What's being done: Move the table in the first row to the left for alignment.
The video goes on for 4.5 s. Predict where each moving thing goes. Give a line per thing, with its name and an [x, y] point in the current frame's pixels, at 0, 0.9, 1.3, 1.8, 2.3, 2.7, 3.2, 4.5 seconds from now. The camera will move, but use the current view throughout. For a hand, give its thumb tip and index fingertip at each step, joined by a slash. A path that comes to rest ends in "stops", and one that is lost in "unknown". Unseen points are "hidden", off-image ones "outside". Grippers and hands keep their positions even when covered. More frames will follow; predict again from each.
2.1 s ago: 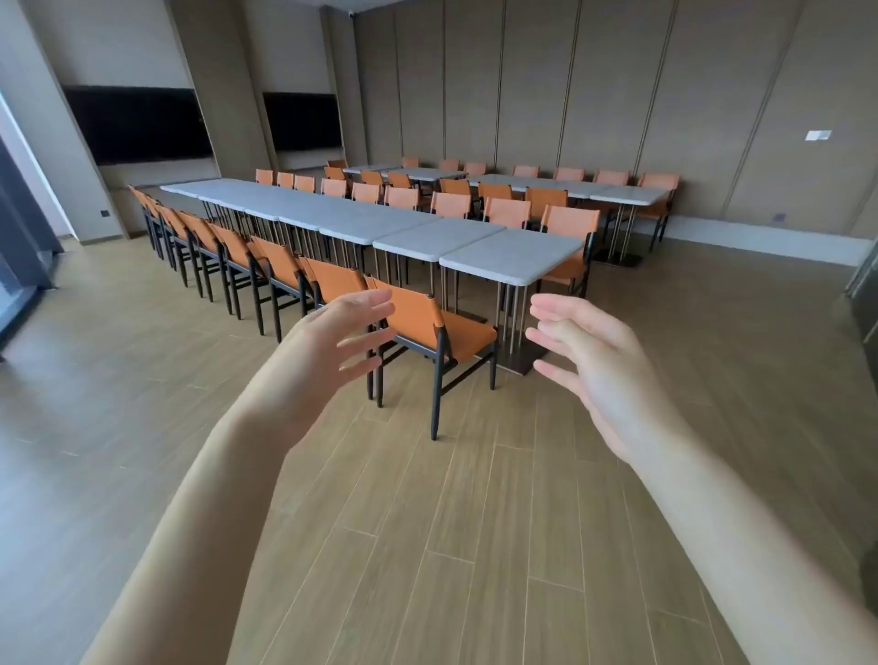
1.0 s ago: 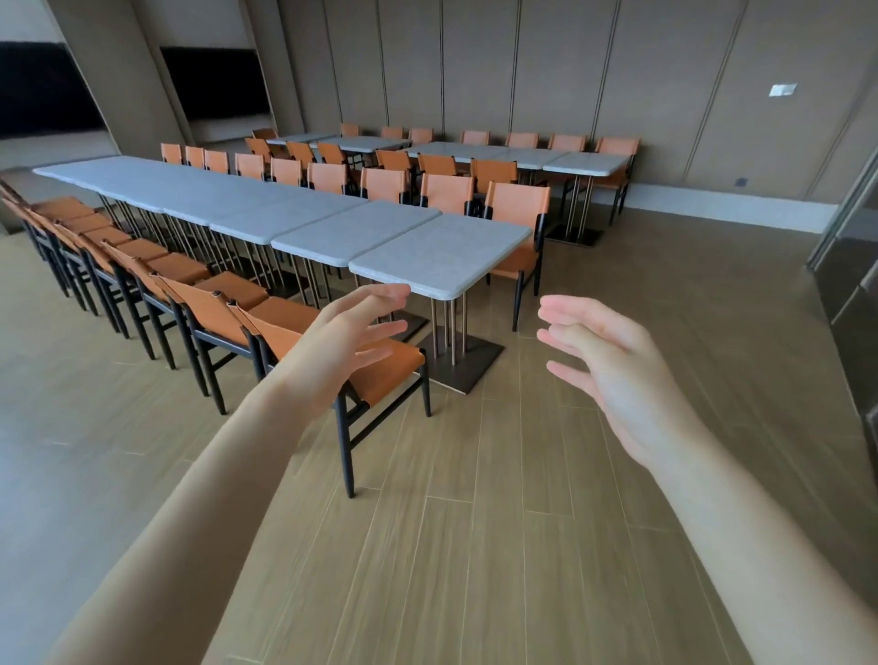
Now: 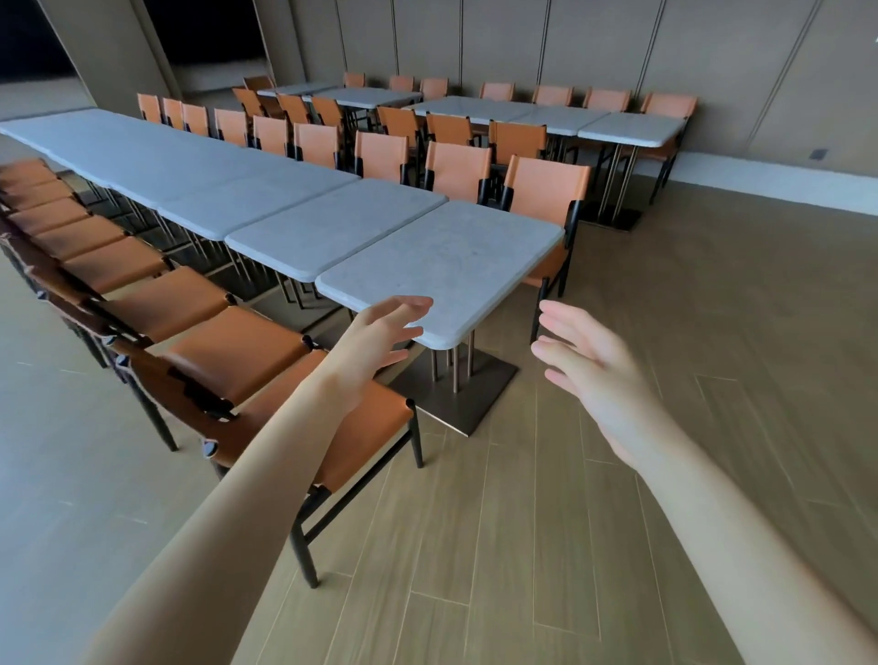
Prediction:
gray marble-top table: [443, 263] [443, 263] [443, 263] [443, 263] [443, 263] [443, 263] [443, 263] [464, 250]
left hand: [421, 302]/[437, 300] [475, 240]/[471, 245] [448, 239]/[444, 245] [471, 230]/[460, 239] [502, 238]/[479, 242] [523, 246]/[487, 245] [507, 248]/[490, 247] [498, 267]/[506, 271]
right hand: [537, 344]/[538, 298] [546, 226]/[538, 215] [503, 212]/[496, 204] [498, 217]/[493, 215] [513, 220]/[507, 219] [518, 226]/[516, 222] [517, 221]/[516, 212] [519, 219]/[526, 230]

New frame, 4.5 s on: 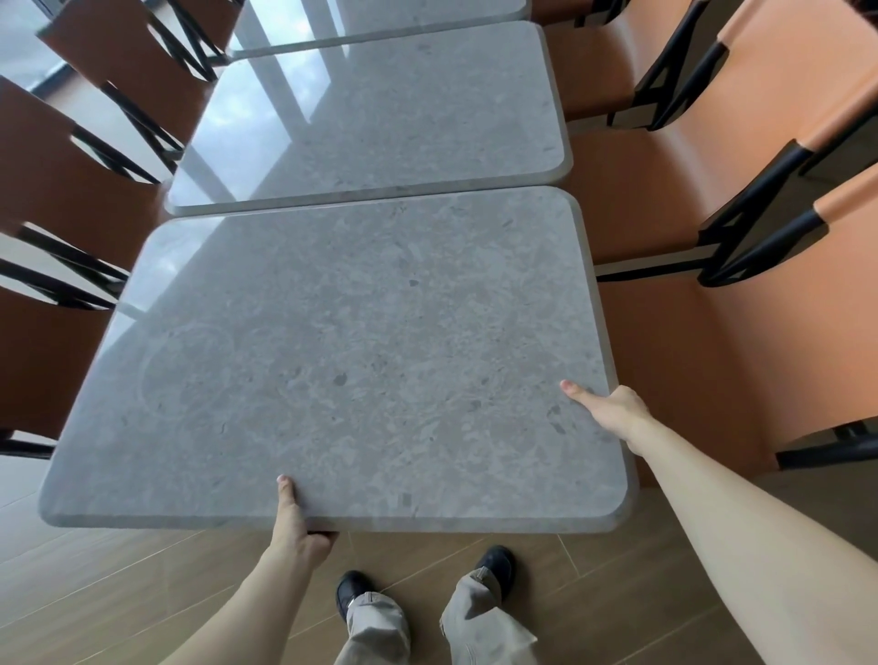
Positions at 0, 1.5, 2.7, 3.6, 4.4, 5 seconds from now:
gray marble-top table: [359, 350] [354, 364] [272, 424] [318, 384] [345, 380] [351, 358]
left hand: [291, 467]/[310, 484] [310, 480]/[317, 496] [189, 632]/[175, 577] [342, 575]/[359, 489] [356, 548]/[367, 479] [370, 534]/[378, 465]
right hand: [559, 378]/[605, 396] [585, 408]/[625, 436] [405, 604]/[438, 537] [410, 559]/[442, 468] [421, 553]/[450, 468] [435, 535]/[462, 452]

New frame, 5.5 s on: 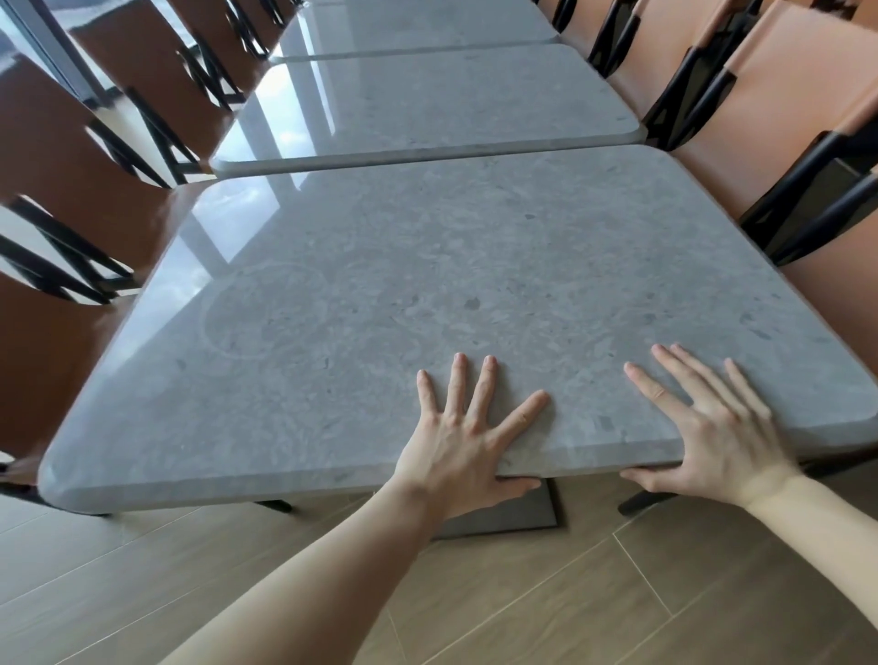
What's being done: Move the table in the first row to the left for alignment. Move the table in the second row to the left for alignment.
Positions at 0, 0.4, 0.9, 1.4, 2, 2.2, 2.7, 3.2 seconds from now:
gray marble-top table: [450, 291] [451, 292] [475, 295] stops
left hand: [535, 480]/[533, 388] [528, 481]/[533, 386] [434, 351]/[425, 335] outside unknown
right hand: [624, 478]/[632, 374] [620, 479]/[627, 370] [603, 440]/[616, 357] [139, 98]/[174, 76] unknown

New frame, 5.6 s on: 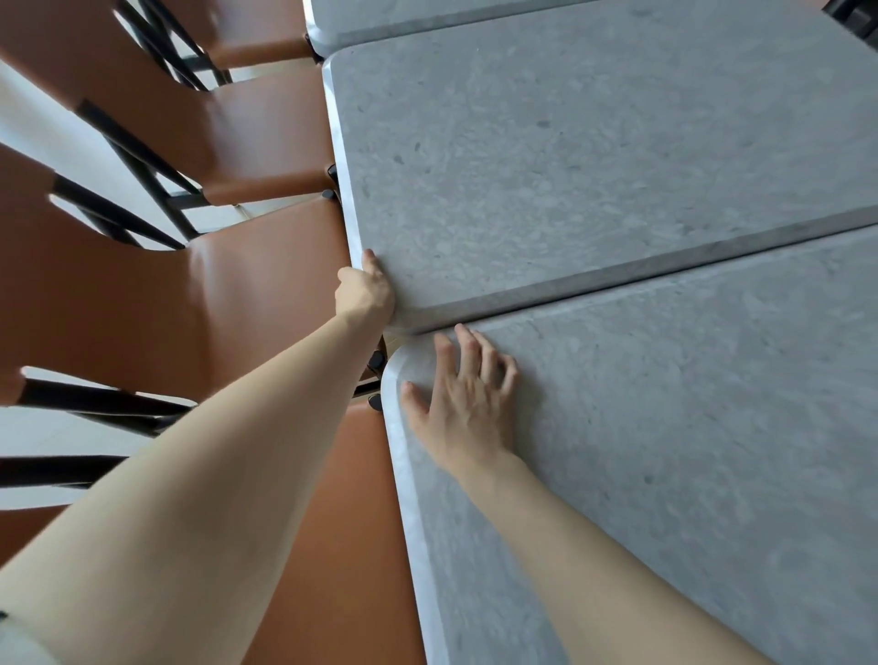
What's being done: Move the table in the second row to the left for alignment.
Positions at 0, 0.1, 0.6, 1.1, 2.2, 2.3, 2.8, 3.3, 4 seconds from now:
gray marble-top table: [604, 151] [608, 156] [610, 123] stops
left hand: [364, 248]/[357, 279] [376, 264]/[363, 291] [395, 293]/[367, 254] unknown
right hand: [412, 387]/[441, 354] [414, 387]/[438, 338] [423, 273]/[427, 244] unknown

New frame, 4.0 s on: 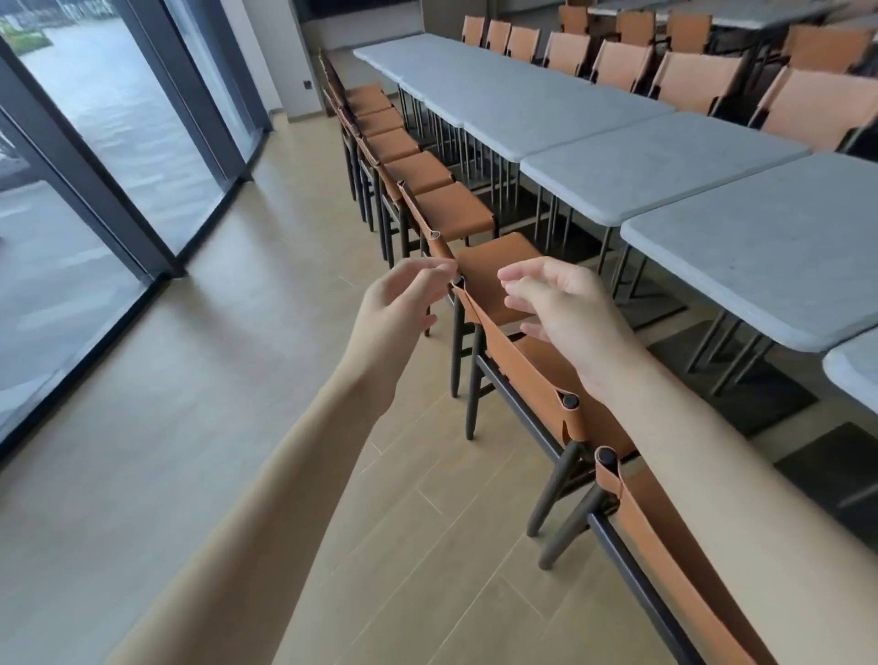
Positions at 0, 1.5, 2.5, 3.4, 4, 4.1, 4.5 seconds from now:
left hand: [455, 264]/[467, 266] [367, 91]/[376, 95] [387, 56]/[394, 59] [491, 121]/[493, 123] [523, 173]/[532, 161] [530, 182]/[543, 167] [564, 185]/[580, 178]
right hand: [510, 281]/[494, 275] [394, 105]/[385, 104] [401, 73]/[395, 70] [490, 119]/[493, 118] [543, 189]/[565, 186] [563, 200]/[586, 200] [620, 218]/[629, 234]

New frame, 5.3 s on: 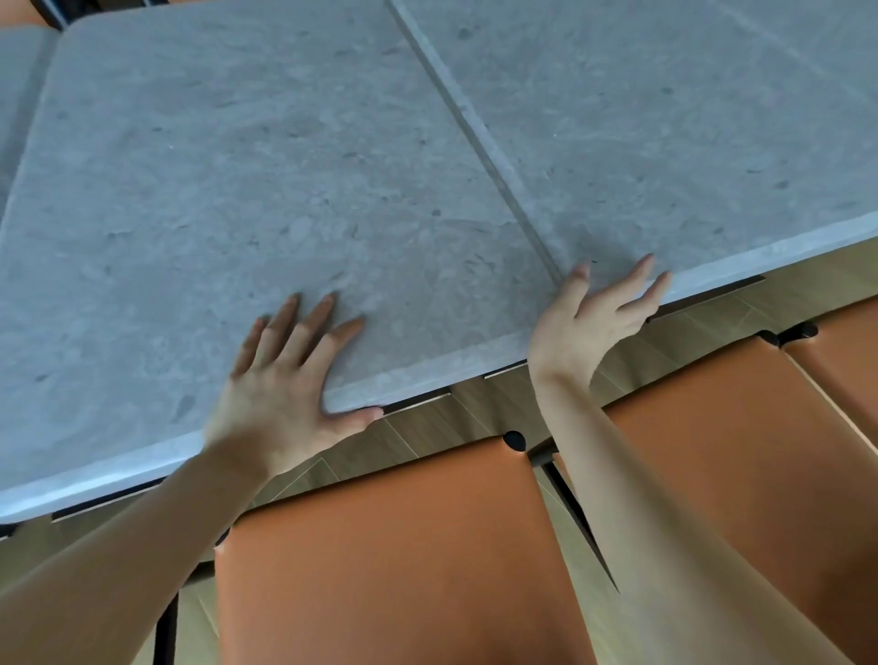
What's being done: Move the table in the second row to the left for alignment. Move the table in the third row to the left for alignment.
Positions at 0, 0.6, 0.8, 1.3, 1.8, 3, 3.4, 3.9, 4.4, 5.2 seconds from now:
gray marble-top table: [254, 213] [256, 240] [243, 244] [237, 254] [234, 257] [230, 263] [234, 270] [222, 277] [173, 262] [173, 262]
left hand: [377, 410]/[351, 320] [335, 426]/[318, 325] [297, 443]/[278, 333] [304, 431]/[286, 338] [304, 431]/[288, 338] [301, 419]/[282, 325] [299, 428]/[275, 323] [299, 410]/[269, 326] [299, 483]/[270, 394] unknown
right hand: [583, 266]/[648, 261] [416, 408]/[424, 283] [415, 405]/[428, 283] [417, 399]/[430, 287] [420, 398]/[431, 288] [415, 385]/[426, 275] [411, 391]/[418, 268] [408, 382]/[426, 272] [430, 401]/[442, 320] unknown

